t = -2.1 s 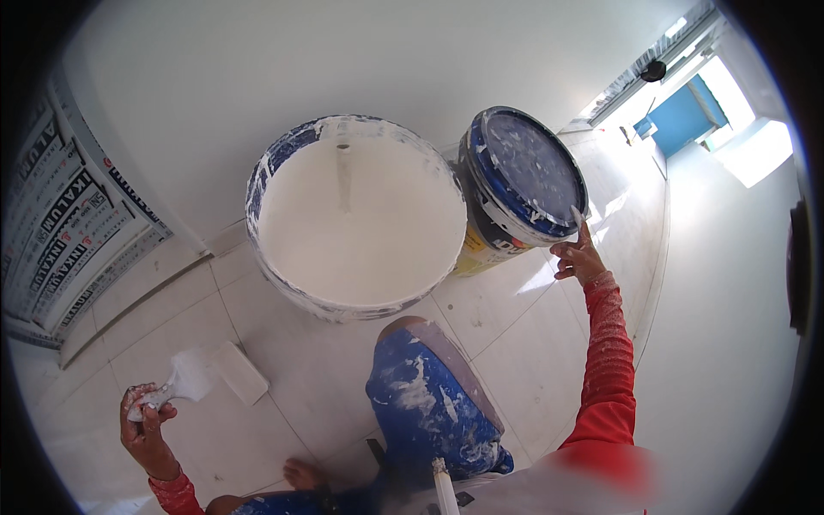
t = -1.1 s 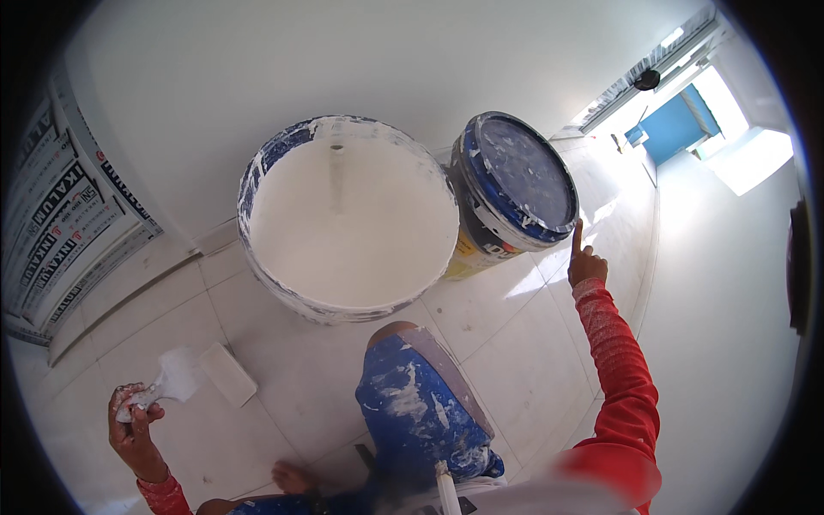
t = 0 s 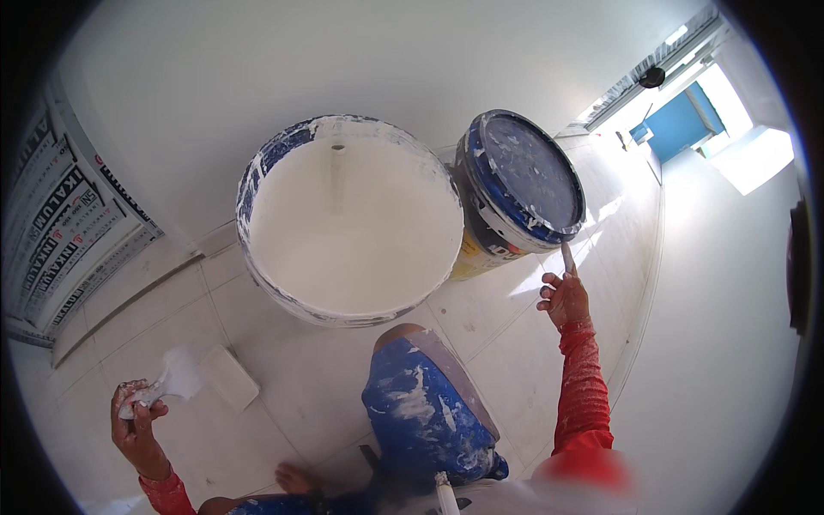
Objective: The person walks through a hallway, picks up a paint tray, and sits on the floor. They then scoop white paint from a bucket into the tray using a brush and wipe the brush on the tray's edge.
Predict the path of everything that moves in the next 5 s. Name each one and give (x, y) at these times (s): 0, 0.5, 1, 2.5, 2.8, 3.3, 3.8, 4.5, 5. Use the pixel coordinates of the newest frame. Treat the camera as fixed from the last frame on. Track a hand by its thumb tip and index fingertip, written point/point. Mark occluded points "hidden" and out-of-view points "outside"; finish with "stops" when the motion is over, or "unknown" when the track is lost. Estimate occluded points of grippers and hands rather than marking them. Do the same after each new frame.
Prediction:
paint-covered wide brush: (166, 384) (152, 390) (143, 332) (252, 195) (284, 169) (279, 172) (282, 170) (368, 106) (347, 178)
small white rectangular paint tray: (230, 377) (230, 377) (230, 377) (230, 377) (230, 377) (230, 377) (236, 370) (196, 346) (190, 368)
left hand: (135, 401)/(132, 380) (153, 388)/(134, 369) (157, 326)/(131, 318) (135, 357)/(128, 358) (210, 365)/(208, 373) (211, 361)/(206, 367) (215, 355)/(215, 363) (184, 334)/(167, 321) (174, 336)/(171, 328)
right hand: (565, 274)/(563, 251) (346, 395)/(303, 330) (161, 351)/(156, 322) (272, 164)/(270, 142) (314, 140)/(310, 126) (312, 140)/(307, 139) (316, 139)/(308, 135) (410, 83)/(403, 84) (349, 156)/(361, 149)

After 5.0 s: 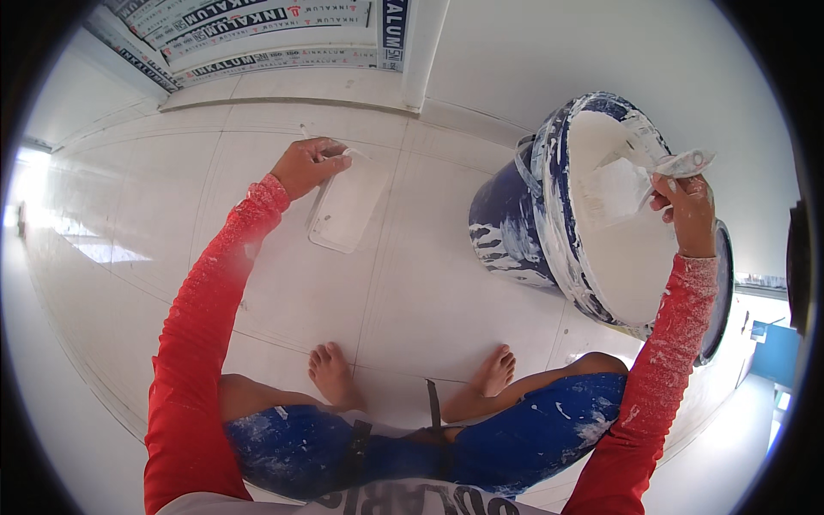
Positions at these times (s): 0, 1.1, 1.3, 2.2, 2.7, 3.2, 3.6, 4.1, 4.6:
paint-covered wide brush: (640, 182) (652, 196) (654, 192) (655, 190) (443, 301) (408, 294) (398, 292) (408, 266) (414, 263)
small white rectangular paint tray: (348, 202) (330, 232) (329, 233) (330, 234) (364, 240) (380, 239) (387, 240) (389, 232) (401, 209)
white cigarette: hidden (361, 110) (364, 110) (373, 112) (417, 119) (425, 108) (424, 103) (412, 89) (395, 73)
left hand: (347, 160)/(344, 152) (381, 176)/(373, 169) (385, 178)/(375, 171) (386, 186)/(374, 177) (426, 193)/(404, 191) (437, 185)/(422, 183) (439, 173)/(426, 172) (439, 158)/(435, 153) (433, 136)/(433, 123)
right hand: (660, 170)/(663, 171) (676, 205)/(676, 184) (683, 206)/(684, 185) (688, 205)/(689, 182) (507, 334)/(495, 302) (445, 317)/(408, 283) (440, 302)/(410, 288) (456, 284)/(415, 271) (467, 296)/(424, 283)

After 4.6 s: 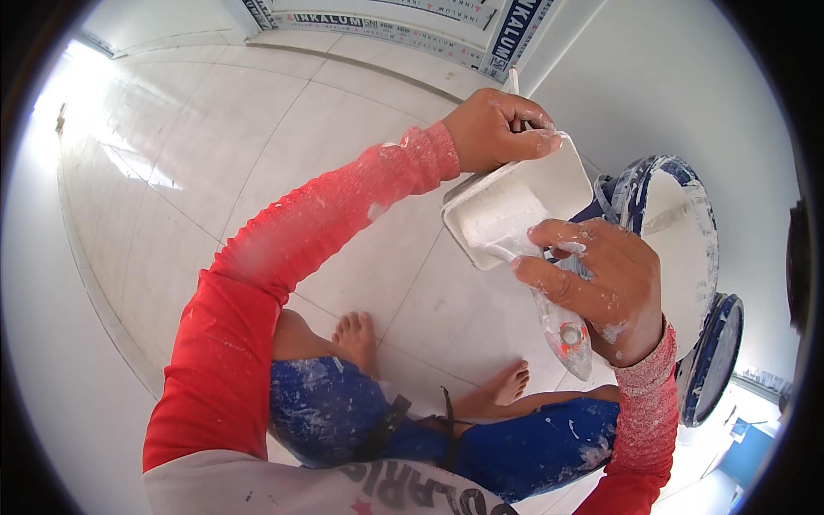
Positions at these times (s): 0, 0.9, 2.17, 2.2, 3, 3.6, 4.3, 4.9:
paint-covered wide brush: (525, 247) (540, 255) (563, 304) (563, 305) (569, 321) (663, 232) (727, 270) (636, 207)
small white rectangular paint tray: (518, 200) (524, 182) (519, 220) (518, 221) (506, 228) (535, 207) (518, 154) (558, 202)
white cigarette: (514, 82) (492, 65) (515, 109) (516, 110) (522, 122) (497, 97) hidden hidden
left hand: (550, 149)/(546, 138) (531, 126)/(538, 112) (541, 155)/(531, 169) (541, 156)/(530, 171) (539, 173)/(530, 185) (546, 137)/(538, 144) (499, 83)/(498, 99) (528, 101)/(527, 122)
right hand: (555, 289)/(538, 264) (565, 294)/(550, 273) (587, 343)/(581, 327) (586, 344)/(581, 328) (586, 371)/(595, 350) (704, 264)/(707, 230) (745, 274)/(744, 262) (635, 212)/(633, 203)

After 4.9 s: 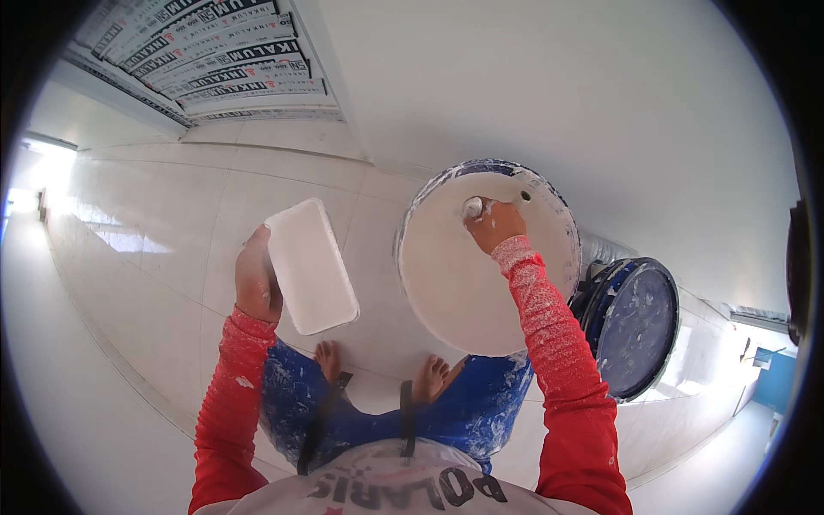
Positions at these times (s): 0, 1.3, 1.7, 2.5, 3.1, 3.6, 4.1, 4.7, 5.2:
paint-covered wide brush: (474, 209) (565, 294) (465, 285) (497, 299) (542, 309) (513, 305) (474, 294) (495, 309) (513, 330)
small white rectangular paint tray: (312, 267) (400, 273) (406, 269) (411, 268) (410, 265) (409, 264) (412, 261) (428, 272) (430, 270)
white cigarette: hidden (334, 209) (336, 210) (344, 200) (348, 199) (348, 196) (352, 195) (369, 197) (372, 194)
left hand: (263, 228)/(287, 223) (384, 225)/(379, 212) (394, 222)/(385, 213) (406, 219)/(393, 208) (401, 212)/(393, 204) (401, 211)/(395, 205) (404, 213)/(402, 207) (411, 223)/(412, 214) (415, 220)/(414, 211)
right hand: (469, 215)/(474, 205) (606, 322)/(599, 304) (494, 294)/(503, 276) (527, 311)/(532, 294) (545, 331)/(549, 312) (532, 337)/(560, 316) (499, 312)/(515, 300) (520, 328)/(530, 314) (547, 346)/(555, 336)

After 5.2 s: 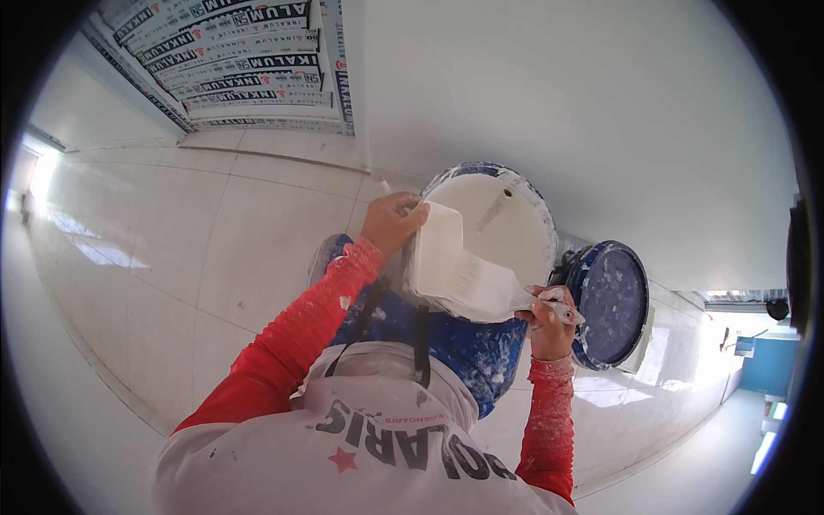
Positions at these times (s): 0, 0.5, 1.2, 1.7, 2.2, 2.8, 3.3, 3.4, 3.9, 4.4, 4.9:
paint-covered wide brush: (510, 294) (516, 257) (492, 232) (539, 269) (499, 280) (541, 285) (482, 271) (488, 271) (523, 260) (472, 227) (554, 253)
white cigarette: (386, 188) (376, 202) (361, 223) (373, 205) (376, 200) stops
left hand: (423, 208)/(420, 203) (410, 209)/(408, 207) (402, 230)/(404, 220) (419, 225)/(407, 208) (421, 220)/(411, 208) stops
right hand: (539, 303)/(544, 295) (510, 264)/(518, 250) (483, 240)/(486, 230) (570, 277)/(572, 270) (528, 285)/(531, 277) (555, 302)/(564, 291) (499, 285)/(514, 274) (505, 286)/(519, 274) (536, 266)/(541, 251) (461, 238)/(461, 230) (567, 253)/(569, 246)

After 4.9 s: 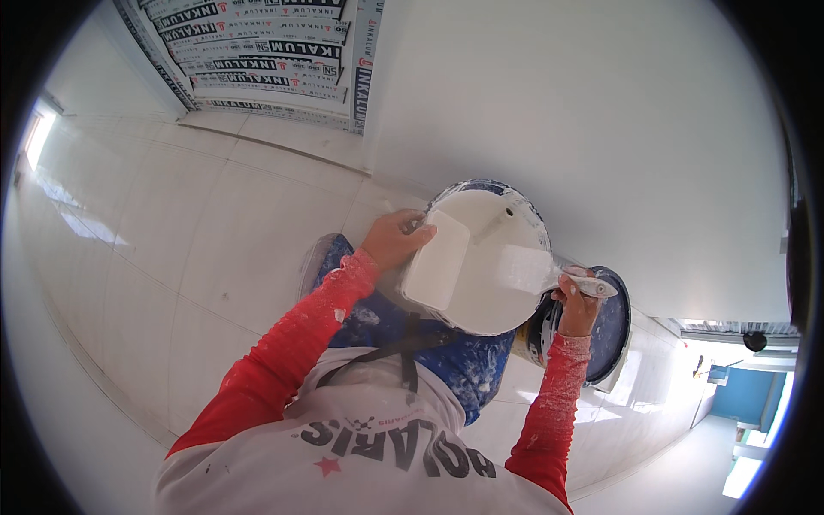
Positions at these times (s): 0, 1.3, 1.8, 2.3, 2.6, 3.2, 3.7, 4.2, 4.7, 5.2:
paint-covered wide brush: (551, 274) (546, 296) (501, 283) (501, 292) (525, 301) (546, 285) (565, 271) (498, 286) (535, 301) (532, 287)
right hand: (564, 275)/(566, 268) (552, 308)/(556, 300) (514, 301)/(528, 292) (520, 307)/(528, 296) (545, 307)/(551, 298) (452, 250)/(454, 242) (588, 280)/(591, 273) (518, 294)/(527, 289) (553, 309)/(559, 300) (543, 311)/(561, 303)

